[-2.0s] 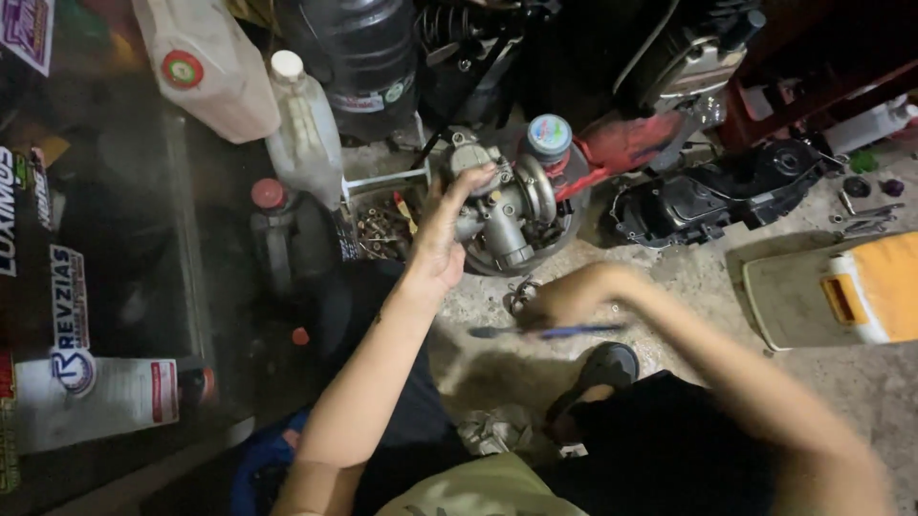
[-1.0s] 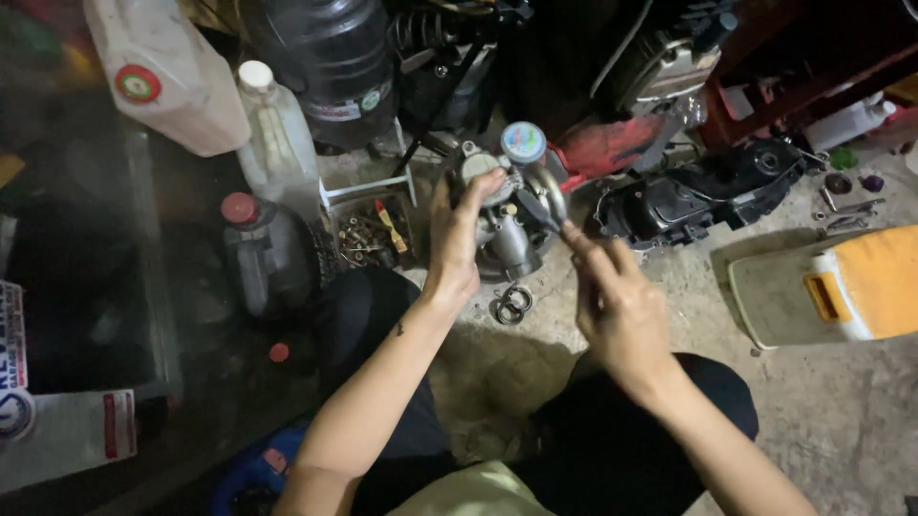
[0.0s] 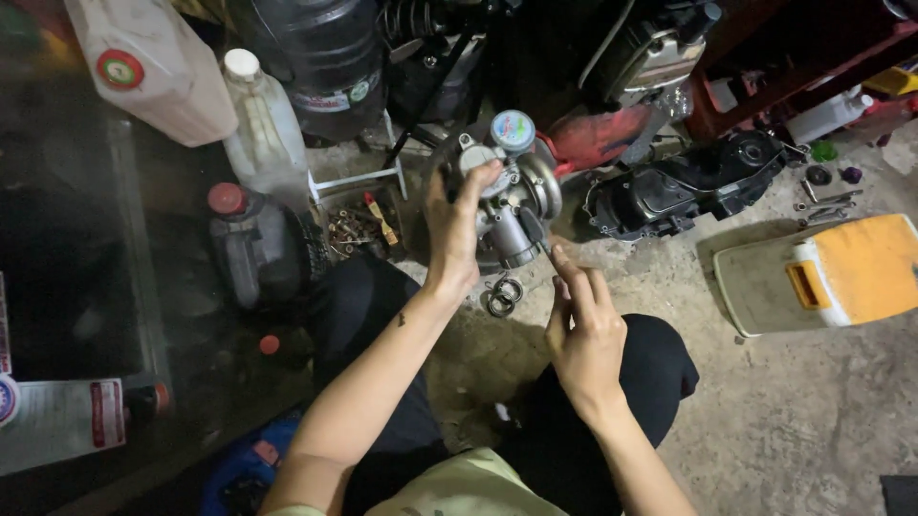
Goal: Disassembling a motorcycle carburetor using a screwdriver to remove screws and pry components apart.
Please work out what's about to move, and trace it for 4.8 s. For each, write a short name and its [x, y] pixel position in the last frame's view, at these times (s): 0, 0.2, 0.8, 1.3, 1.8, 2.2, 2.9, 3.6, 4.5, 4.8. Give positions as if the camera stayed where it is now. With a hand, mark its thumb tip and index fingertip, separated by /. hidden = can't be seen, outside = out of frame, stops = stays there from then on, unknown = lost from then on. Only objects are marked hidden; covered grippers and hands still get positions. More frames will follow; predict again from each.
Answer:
silver metal carburetor: [505, 198] [523, 211] [510, 199] [506, 205] [507, 204] [508, 205] [518, 211] [517, 209] [538, 244] [542, 250]
dark blue toothbrush: [549, 255] [564, 237] [549, 259] [553, 271] [518, 299] [564, 266] [563, 249] [568, 263] [597, 258] [592, 259]
left hand: [499, 156]/[469, 157] [526, 171]/[493, 168] [506, 154]/[476, 151] [502, 172]/[490, 168] [490, 156]/[483, 155] [492, 156]/[477, 155] [510, 175]/[484, 162] [532, 208]/[493, 181] [573, 294]/[530, 201] [571, 300]/[536, 216]
right hand: [561, 284]/[552, 252] [568, 263]/[562, 230] [555, 278]/[547, 250] [555, 285]/[548, 264] [531, 315]/[519, 295] [566, 281]/[558, 261] [564, 258]/[561, 236] [579, 282]/[573, 257] [602, 281]/[601, 271] [592, 276]/[591, 262]

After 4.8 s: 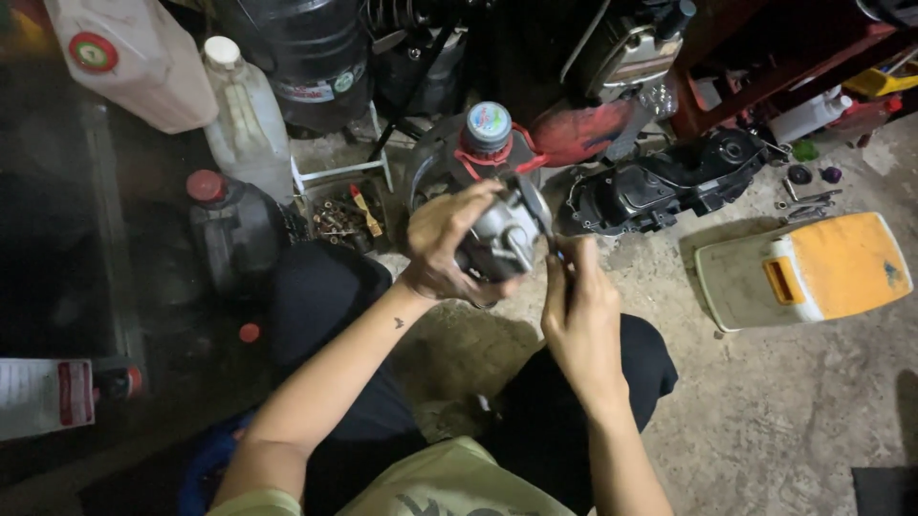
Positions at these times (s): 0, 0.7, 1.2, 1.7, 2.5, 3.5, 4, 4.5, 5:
silver metal carburetor: [501, 236] [504, 225] [452, 196] [463, 200] [469, 202] [478, 213] [486, 206] [468, 201] [465, 197]
dark blue toothbrush: [554, 247] [556, 235] [527, 240] [512, 249] [507, 281] [519, 263] [531, 264] [491, 276] [491, 277]
left hand: [528, 285]/[496, 203] [535, 278]/[500, 186] [454, 176]/[433, 164] [437, 153]/[440, 156] [459, 158]/[465, 169] [483, 172]/[482, 182] [492, 175]/[471, 170] [459, 161]/[453, 162] [452, 164]/[447, 167]
right hand: [554, 263]/[552, 250] [556, 257]/[554, 245] [527, 263]/[528, 259] [516, 263]/[518, 259] [514, 300]/[518, 299] [534, 281]/[532, 286] [548, 280]/[540, 275] [494, 294]/[492, 285] [494, 293]/[493, 290]

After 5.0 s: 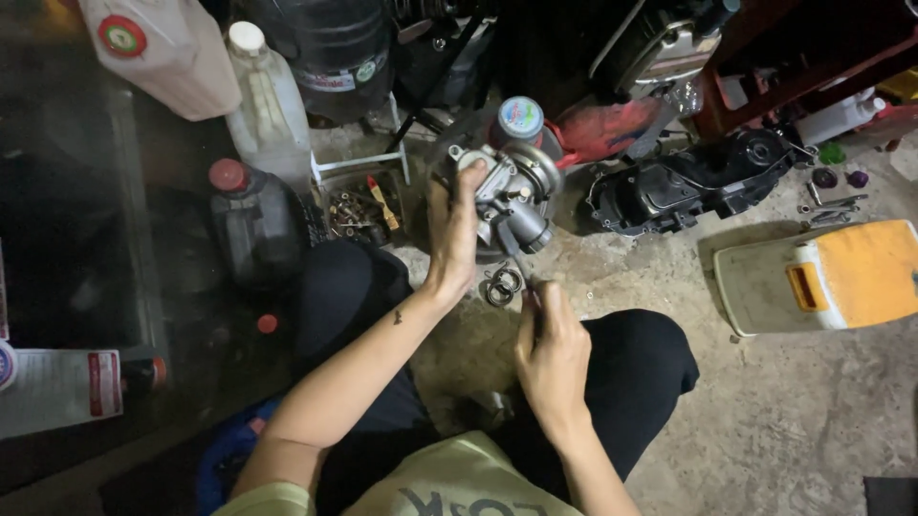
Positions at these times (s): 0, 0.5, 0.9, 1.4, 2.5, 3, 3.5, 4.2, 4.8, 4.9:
silver metal carburetor: [503, 195] [518, 197] [505, 192] [533, 229] [509, 217] [519, 225] [506, 200] [497, 205] [503, 207] [505, 207]
dark blue toothbrush: [525, 278] [542, 260] [569, 278] [566, 264] [576, 278] [567, 273] [574, 268] [550, 296] [562, 289] [531, 295]
left hand: [495, 161]/[484, 163] [501, 170]/[481, 169] [483, 154]/[486, 147] [542, 196]/[521, 190] [511, 179]/[505, 176] [515, 187]/[510, 187] [491, 154]/[494, 160] [469, 143]/[491, 160] [480, 144]/[501, 167] [481, 146]/[499, 166]
right hand: [528, 294]/[527, 292] [538, 283]/[537, 274] [569, 302]/[565, 287] [577, 277]/[573, 276] [578, 289]/[577, 282] [567, 285]/[570, 279] [582, 286]/[581, 279] [550, 303]/[548, 299] [560, 299]/[560, 295] [542, 305]/[541, 307]

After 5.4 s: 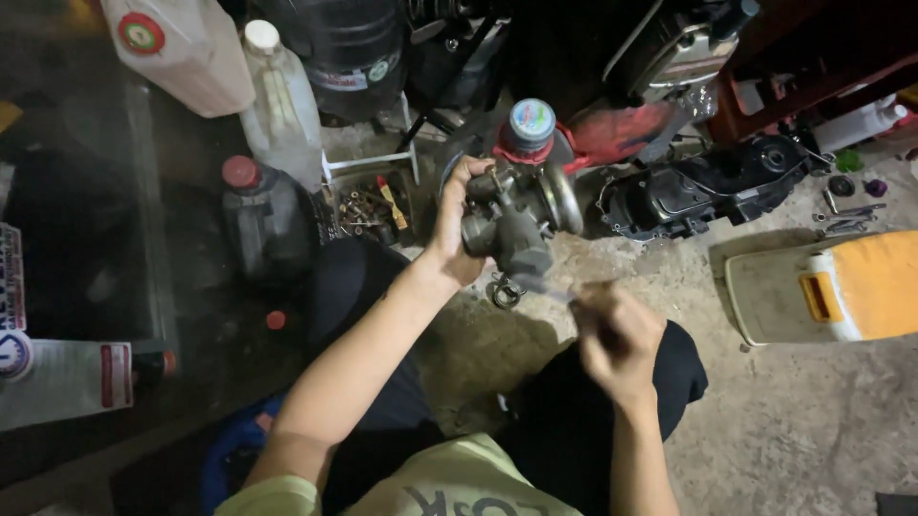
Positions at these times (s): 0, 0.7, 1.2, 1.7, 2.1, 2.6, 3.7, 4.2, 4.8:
silver metal carburetor: [516, 215] [514, 218] [511, 214] [527, 221] [524, 220] [541, 247] [543, 273] [542, 273] [542, 255]
dark blue toothbrush: [568, 297] [622, 279] [598, 288] [590, 270] [590, 279] [579, 294] [644, 284] [632, 279] [638, 278]
left hand: [492, 154]/[509, 168] [486, 156]/[498, 170] [491, 165]/[491, 164] [527, 195]/[517, 181] [528, 214]/[513, 179] [537, 249]/[541, 211] [534, 263]/[548, 227] [534, 271]/[553, 230] [543, 236]/[560, 200]
right hand: [575, 305]/[574, 312] [626, 275]/[624, 281] [604, 299]/[605, 295] [590, 286]/[592, 287] [586, 298]/[589, 290] [625, 309]/[610, 306] [689, 292]/[673, 301] [656, 284]/[649, 293] [574, 312]/[580, 220]

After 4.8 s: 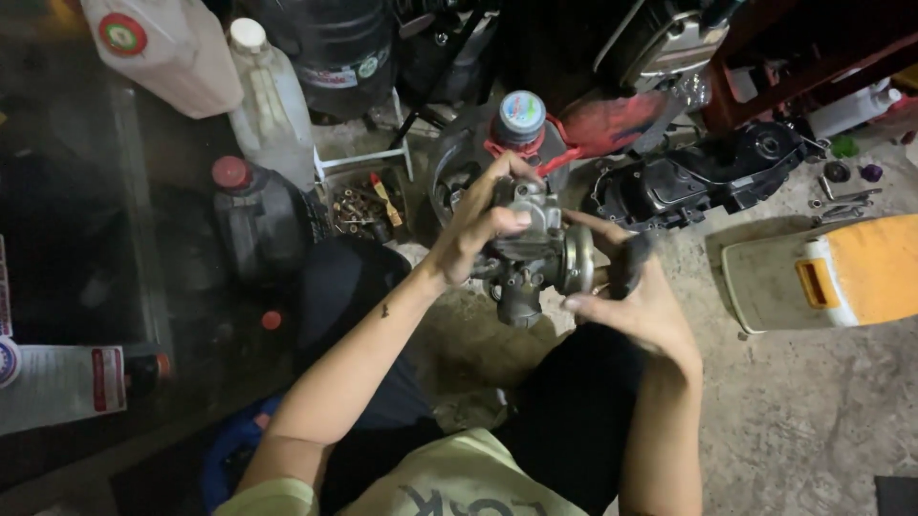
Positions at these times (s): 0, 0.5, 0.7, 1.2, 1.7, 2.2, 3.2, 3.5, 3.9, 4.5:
silver metal carburetor: [531, 247] [577, 217] [568, 211] [524, 204] [546, 232] [562, 231] [516, 188] [511, 184] [504, 181] [531, 198]
dark blue toothbrush: [628, 267] [584, 275] [558, 265] [588, 282] [649, 219] [653, 210] [536, 255] [530, 250] [543, 269] [571, 242]
left hand: [530, 227]/[548, 190] [527, 177]/[536, 166] [549, 193]/[563, 187] [510, 166]/[535, 181] [520, 189]/[542, 206] [530, 165]/[571, 193] [455, 168]/[515, 169] [447, 170]/[510, 158] [447, 158]/[505, 153] [482, 162]/[527, 166]
right hand: [565, 303]/[570, 211] [544, 240]/[619, 191] [527, 234]/[607, 186] [539, 264]/[593, 192] [588, 242]/[579, 213] [558, 261]/[589, 217] [535, 313]/[545, 247] [525, 296]/[537, 242] [566, 315]/[552, 268] [633, 230]/[575, 223]

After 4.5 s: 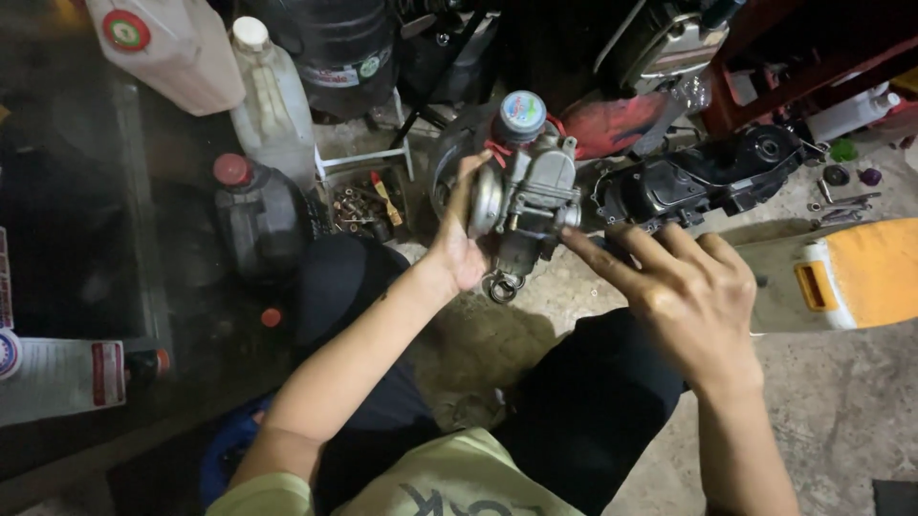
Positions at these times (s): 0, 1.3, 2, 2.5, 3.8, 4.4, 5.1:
silver metal carburetor: [528, 198] [510, 183] [480, 169] [484, 174] [513, 164] [532, 191] [528, 216]
dark blue toothbrush: [567, 241] [554, 252] [534, 239] [538, 252] [554, 236] [581, 236] [605, 258]
left hand: [478, 161]/[524, 166] [458, 130]/[506, 158] [410, 153]/[437, 147] [423, 141]/[455, 142] [447, 138]/[479, 142] [467, 151]/[527, 154] [488, 162]/[513, 168]
right hand: [629, 229]/[570, 222] [570, 282]/[554, 249] [533, 261]/[534, 232] [536, 266]/[541, 232] [555, 259]/[559, 226] [613, 255]/[599, 223] [633, 277]/[618, 253]

